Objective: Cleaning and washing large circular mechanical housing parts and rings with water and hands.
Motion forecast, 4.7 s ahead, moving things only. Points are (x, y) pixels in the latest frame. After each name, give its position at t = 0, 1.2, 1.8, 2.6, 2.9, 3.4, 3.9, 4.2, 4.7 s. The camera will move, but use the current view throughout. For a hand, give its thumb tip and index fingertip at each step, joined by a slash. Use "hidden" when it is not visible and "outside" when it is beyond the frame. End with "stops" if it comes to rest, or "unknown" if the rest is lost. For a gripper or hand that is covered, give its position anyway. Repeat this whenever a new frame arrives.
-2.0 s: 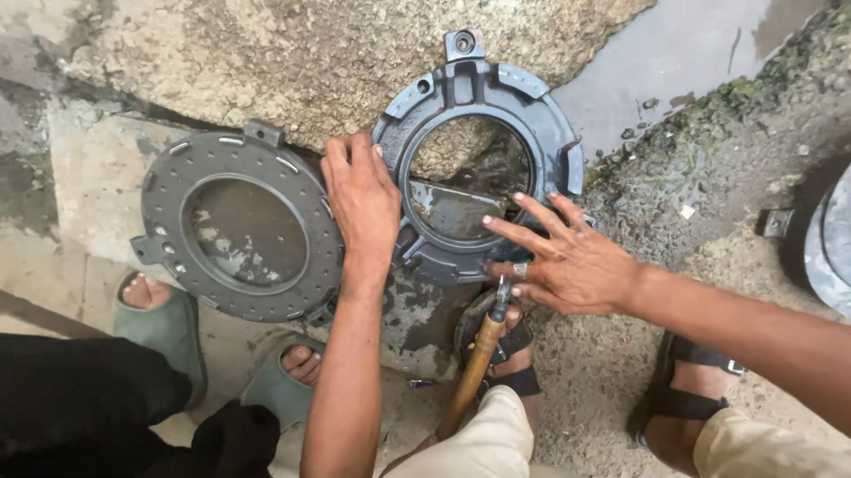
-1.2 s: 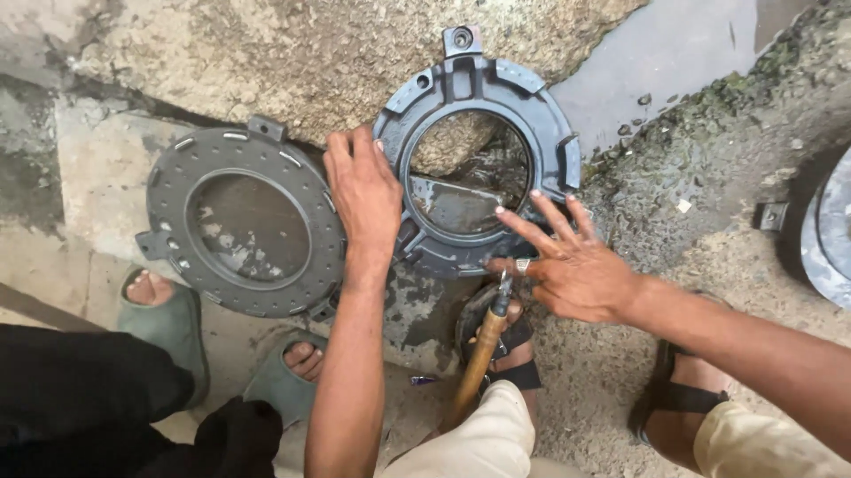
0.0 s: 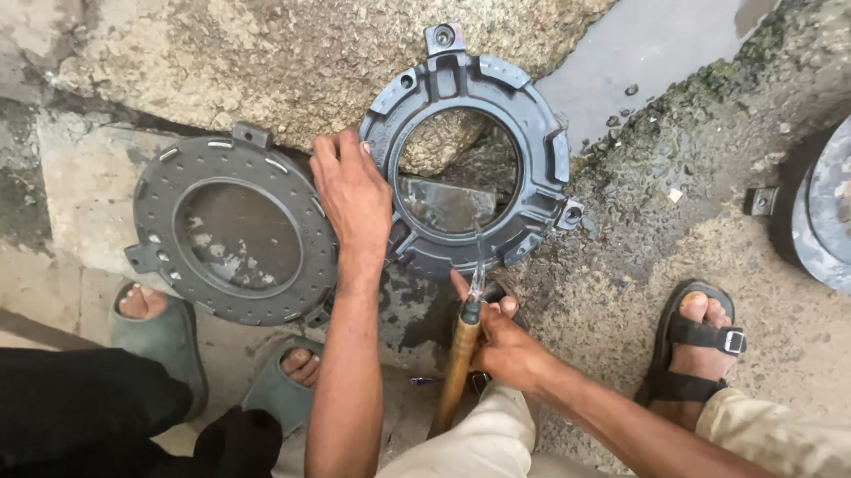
right hand: (468, 361)/(455, 277) (509, 229)/(493, 235) (475, 232)/(459, 241) (478, 234)/(415, 244) (480, 250)/(406, 254) (478, 282)/(419, 271) (478, 279)/(419, 245) (475, 277)/(418, 238) (462, 278)/(437, 249)

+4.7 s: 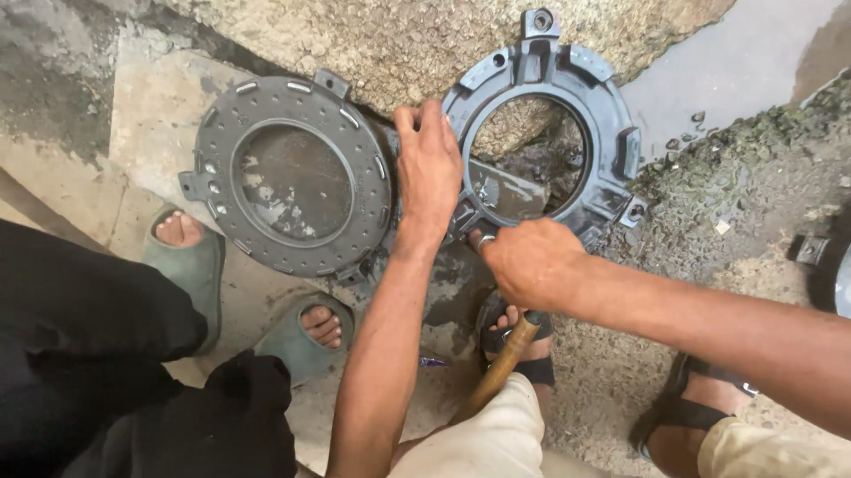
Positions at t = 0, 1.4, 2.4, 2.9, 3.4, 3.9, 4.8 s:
left hand: (443, 125)/(436, 113) (441, 131)/(438, 118) (442, 139)/(430, 120) (460, 157)/(441, 124) (455, 161)/(444, 117) (453, 164)/(444, 119) (456, 168)/(444, 123)
right hand: (509, 276)/(486, 245) (504, 236)/(481, 231) (496, 250)/(474, 222) (471, 238)/(460, 202) (479, 244)/(471, 224) (506, 238)/(471, 221) (528, 155)/(488, 120)

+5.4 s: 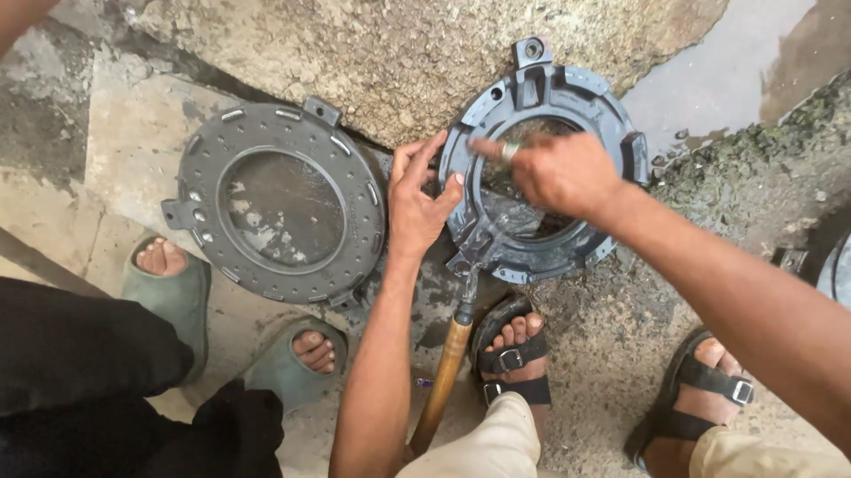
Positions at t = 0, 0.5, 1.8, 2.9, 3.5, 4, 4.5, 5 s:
left hand: (455, 181)/(442, 136) (459, 181)/(443, 135) (471, 201)/(451, 133) (468, 202)/(448, 136) (468, 201)/(449, 135) (474, 201)/(455, 133) (474, 195)/(455, 127) (477, 195)/(461, 127)
right hand: (517, 180)/(468, 152) (549, 128)/(491, 122) (534, 191)/(486, 139) (575, 150)/(552, 86) (570, 166)/(557, 97) (547, 171)/(549, 87) (544, 174)/(551, 88) (543, 229)/(533, 216)

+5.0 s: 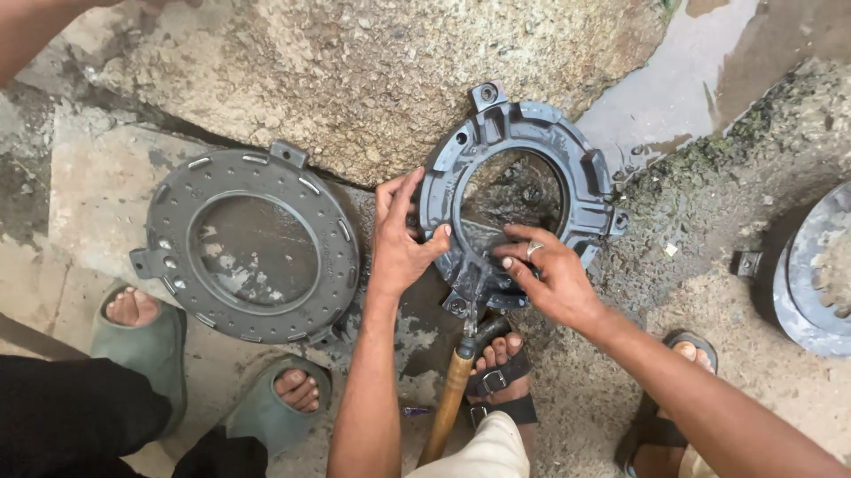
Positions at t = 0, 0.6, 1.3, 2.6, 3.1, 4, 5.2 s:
blue-grey cast metal ring with three lugs: (515, 204) (522, 196) (545, 205) (736, 154) (691, 158) (371, 248) (162, 270)
left hand: (446, 230)/(423, 167) (454, 217)/(426, 154) (461, 203)/(467, 195) (696, 98)/(681, 116) (572, 151)/(573, 136) (128, 399)/(231, 263) (193, 341)/(235, 353)
right hand: (514, 257)/(503, 245) (485, 310)/(491, 255) (469, 314)/(485, 244) (738, 243)/(714, 158) (703, 231)/(635, 196) (402, 379)/(379, 287) (287, 330)/(269, 309)

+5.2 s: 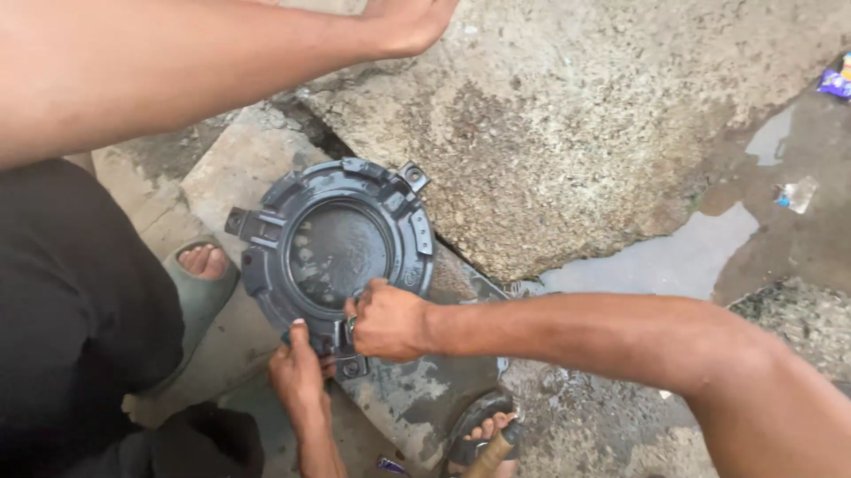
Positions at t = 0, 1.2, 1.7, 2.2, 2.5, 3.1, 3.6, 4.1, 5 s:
blue-grey cast metal ring with three lugs: (339, 255) (356, 271) stops
thin metal ring with inner teeth: hidden outside outside outside (759, 389) (700, 350) (741, 334) (694, 309) (704, 315)
left hand: (302, 317)/(320, 344) (436, 376)/(417, 403) (503, 400)/(487, 405) (531, 416)/(504, 386) (535, 411)/(515, 387) (550, 325)/(542, 312) (576, 311)/(574, 306) (566, 268)/(576, 275) (569, 263)/(578, 275)
right hand: (391, 343)/(385, 320) (819, 454)/outside unknown

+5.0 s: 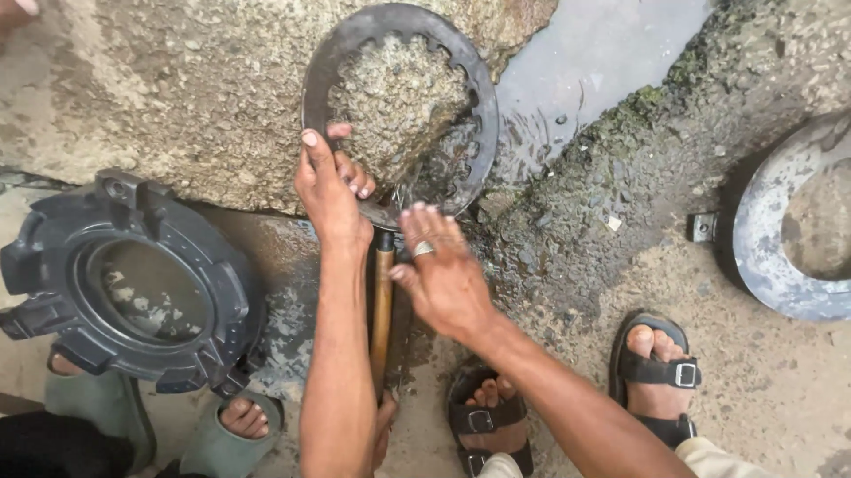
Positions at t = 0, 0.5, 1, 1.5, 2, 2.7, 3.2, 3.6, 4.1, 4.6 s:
thin metal ring with inner teeth: (400, 117) (427, 169) (459, 236) (455, 236) (463, 232) (460, 236) (455, 228) (455, 219) stops
left hand: (307, 135)/(346, 136) (342, 179)/(378, 181) (372, 225)/(407, 228) (372, 229)/(407, 233) (359, 236)/(405, 225) (354, 241)/(391, 220) (355, 247)/(390, 213) (374, 244)/(386, 213) stops
right hand: (396, 265)/(411, 211) (478, 229)/(496, 185) (488, 215)/(520, 175) (460, 184)/(503, 147) (418, 241)/(403, 186) (415, 278)/(379, 212) (428, 354)/(392, 287) (480, 369)/(461, 293) (500, 356)/(489, 286) (503, 336)/(507, 272)

